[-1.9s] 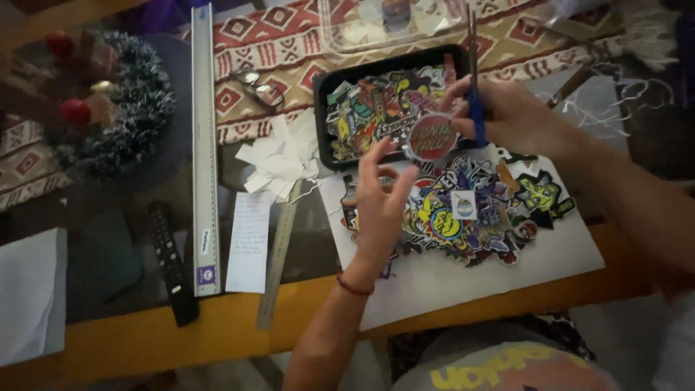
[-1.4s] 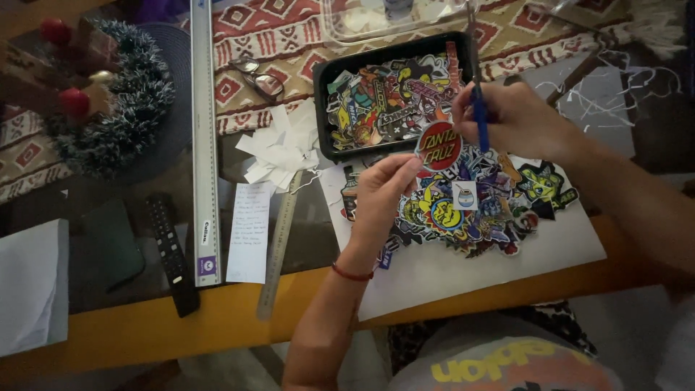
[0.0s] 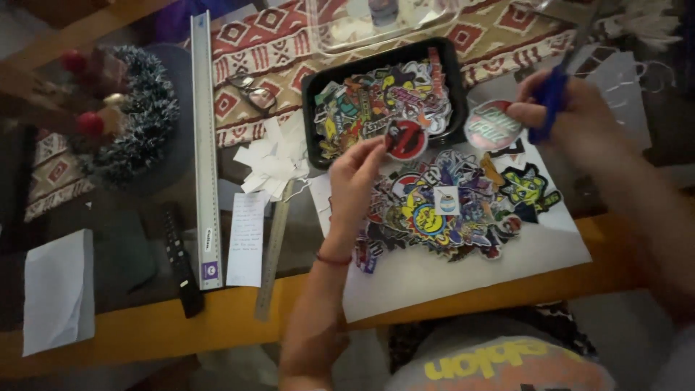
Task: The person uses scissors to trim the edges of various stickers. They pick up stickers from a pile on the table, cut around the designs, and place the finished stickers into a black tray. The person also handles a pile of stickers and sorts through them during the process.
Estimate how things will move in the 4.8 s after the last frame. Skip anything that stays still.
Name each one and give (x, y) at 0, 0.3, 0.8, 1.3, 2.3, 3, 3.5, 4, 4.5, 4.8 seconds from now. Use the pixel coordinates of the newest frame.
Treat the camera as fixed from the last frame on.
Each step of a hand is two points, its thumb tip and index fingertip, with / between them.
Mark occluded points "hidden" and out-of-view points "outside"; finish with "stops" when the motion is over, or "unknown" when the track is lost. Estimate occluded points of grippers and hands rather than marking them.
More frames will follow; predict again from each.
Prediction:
blue-handled scissors: (557, 78) (580, 72) (612, 75) (559, 112) (533, 125) (534, 127) (533, 125) (532, 130) stops
round red Santa Cruz sticker: (492, 126) (508, 121) (518, 89) (502, 82) (491, 99) (496, 100) (496, 97) (490, 100) (490, 111) (490, 109)
red and white Ghostbusters sticker: (405, 139) (411, 127) stops
left hand: (383, 150)/(390, 140) (396, 124)/(390, 108) (523, 94)/(516, 95) (503, 83)/(498, 90) (487, 104)/(485, 107) (489, 106)/(485, 110) (486, 102)/(486, 106) (486, 102)/(480, 108) (487, 114)/(476, 123) (485, 113)/(476, 121)
right hand: (510, 112)/(516, 102) (523, 104)/(534, 101) (555, 105)/(561, 72) (539, 143)/(522, 137) (519, 165)/(522, 155) (519, 166)/(528, 158) (522, 163)/(529, 159) (519, 166)/(529, 163) (518, 176)/(532, 167) (517, 175)/(531, 168)

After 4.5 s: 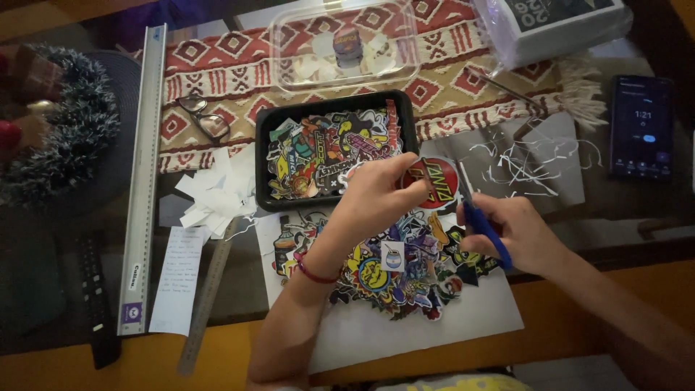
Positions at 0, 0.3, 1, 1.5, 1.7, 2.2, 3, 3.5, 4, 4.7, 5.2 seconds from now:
blue-handled scissors: (467, 204) (468, 204) (485, 195) (477, 203) (477, 204) (476, 207) (473, 212) (474, 212) (477, 216) (486, 211) (476, 212)
round red Santa Cruz sticker: (430, 182) (429, 182) (449, 163) (446, 178) (444, 179) (436, 181) (440, 191) (441, 192) (445, 199) (455, 195) (430, 195)
left hand: (426, 186)/(417, 191) (424, 186)/(417, 191) (450, 173)/(447, 187) (449, 180)/(444, 198) (445, 182)/(441, 197) (438, 185)/(433, 202) (445, 184)/(444, 197) (443, 183)/(444, 196) (450, 193)/(452, 205) (460, 190)/(464, 200) (440, 192)/(441, 198)
right hand: (454, 248)/(469, 236) (453, 246)/(469, 236) (467, 236)/(470, 221) (459, 249)/(459, 225) (464, 249)/(465, 228) (465, 250)/(470, 236) (461, 261)/(460, 235) (462, 261)/(462, 238) (468, 265)/(464, 239) (473, 257)/(469, 235) (472, 265)/(478, 245)

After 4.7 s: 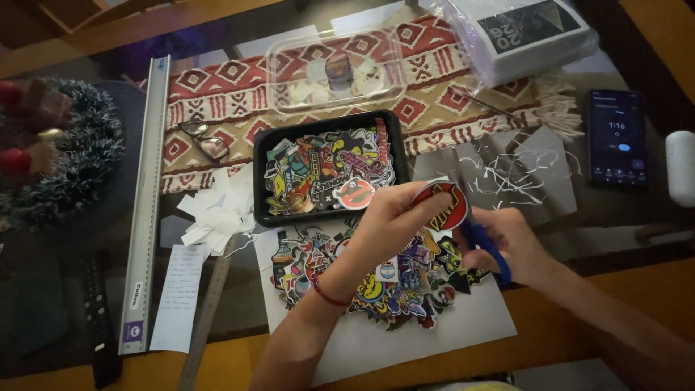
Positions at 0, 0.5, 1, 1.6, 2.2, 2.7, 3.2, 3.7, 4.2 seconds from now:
round red Santa Cruz sticker: (440, 206) (417, 207) (409, 194) (410, 193) (425, 202) (420, 202) (434, 185) (437, 198) (430, 200)
left hand: (443, 202)/(448, 211) (425, 204)/(427, 209) (422, 195)/(423, 187) (423, 192)/(425, 185) (438, 197)/(438, 199) (434, 200)/(434, 200) (432, 196)/(434, 202) (434, 207)/(438, 210) (430, 205)/(432, 217)

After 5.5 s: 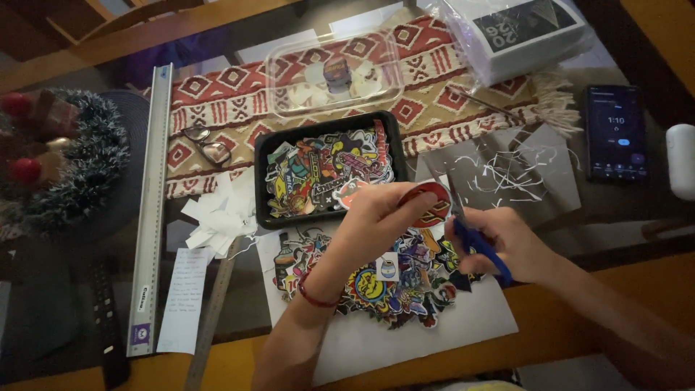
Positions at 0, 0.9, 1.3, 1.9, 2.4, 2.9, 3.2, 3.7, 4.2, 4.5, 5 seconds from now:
blue-handled scissors: (460, 223) (458, 224) (468, 210) (465, 216) (467, 217) (475, 209) (512, 169) (540, 143) (511, 159) (488, 175) (473, 193)
round red Santa Cruz sticker: (425, 204) (414, 203) (430, 180) (433, 195) (429, 196) (438, 185) (479, 137) (501, 115) (475, 183) (455, 185) (434, 176)
left hand: (430, 200)/(439, 201) (418, 201)/(424, 203) (435, 196)/(437, 205) (433, 196)/(434, 217) (431, 198)/(435, 213) (441, 188)/(443, 204) (488, 141)/(481, 160) (514, 118)/(502, 136) (490, 187)/(482, 186) (459, 181)/(458, 188) (439, 171)/(436, 188)
right hand: (454, 273)/(450, 249) (452, 272)/(460, 255) (457, 251)/(458, 237) (457, 267)/(451, 241) (455, 263)/(454, 242) (458, 251)/(468, 235) (491, 204)/(507, 200) (518, 164)/(525, 174) (487, 175)/(489, 183) (470, 206)/(482, 208) (466, 229)/(467, 221)

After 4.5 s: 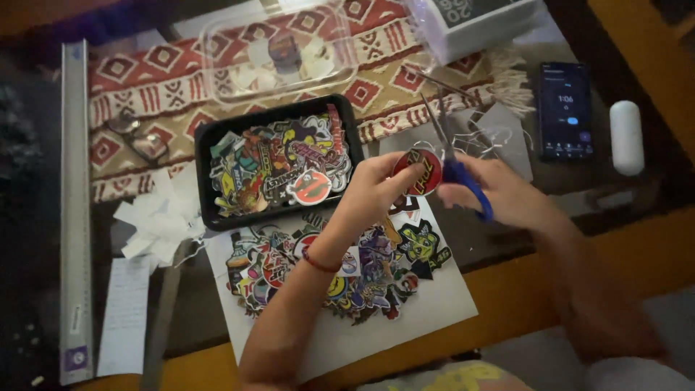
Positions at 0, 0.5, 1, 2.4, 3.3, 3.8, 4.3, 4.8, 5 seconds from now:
blue-handled scissors: (450, 161) (435, 180) (433, 182) (438, 185) stops
round red Santa Cruz sticker: (417, 172) (395, 164) (397, 163) (393, 163) (395, 172) (391, 172) (389, 170) (383, 169) (395, 175)
left hand: (421, 168)/(421, 175) (399, 159)/(397, 177) (400, 158)/(405, 161) (390, 162)/(394, 162) (395, 162)/(401, 166) (393, 163)/(399, 167) (393, 163)/(394, 159) (393, 160)/(397, 155) (405, 166)/(408, 161)
right hand: (433, 195)/(445, 196) (430, 218)/(431, 208) (421, 220)/(433, 210) (426, 222)/(441, 217) (427, 228)/(435, 218) (429, 230)/(441, 222) (428, 233)/(440, 225) (429, 232)/(437, 225) (429, 237)/(431, 220)

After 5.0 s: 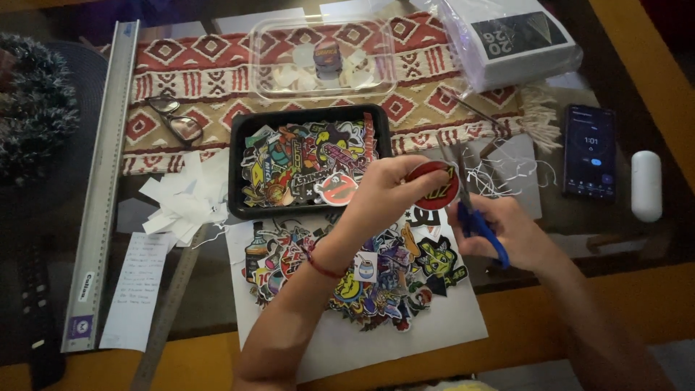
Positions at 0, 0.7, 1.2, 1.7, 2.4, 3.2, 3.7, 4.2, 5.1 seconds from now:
blue-handled scissors: (466, 205) (469, 206) (471, 206) (471, 205) (465, 207) (464, 207) (466, 208) (483, 192) (524, 174)
round red Santa Cruz sticker: (431, 185) (433, 187) (440, 186) (429, 180) (418, 167) (428, 176) (432, 180) (429, 177) (361, 260)
left hand: (443, 177)/(444, 173) (444, 178)/(446, 175) (452, 179)/(453, 176) (442, 174)/(443, 165) (434, 168)/(431, 143) (444, 178)/(443, 158) (444, 178)/(442, 160) (441, 174)/(440, 160) (363, 250)/(368, 241)
right hand: (456, 249)/(456, 234) (456, 248)/(458, 233) (453, 246)/(457, 234) (458, 246)/(462, 233) (451, 244)/(459, 235) (452, 254)/(449, 234) (451, 252)/(447, 231) (462, 224)/(465, 214) (549, 166)/(498, 171)

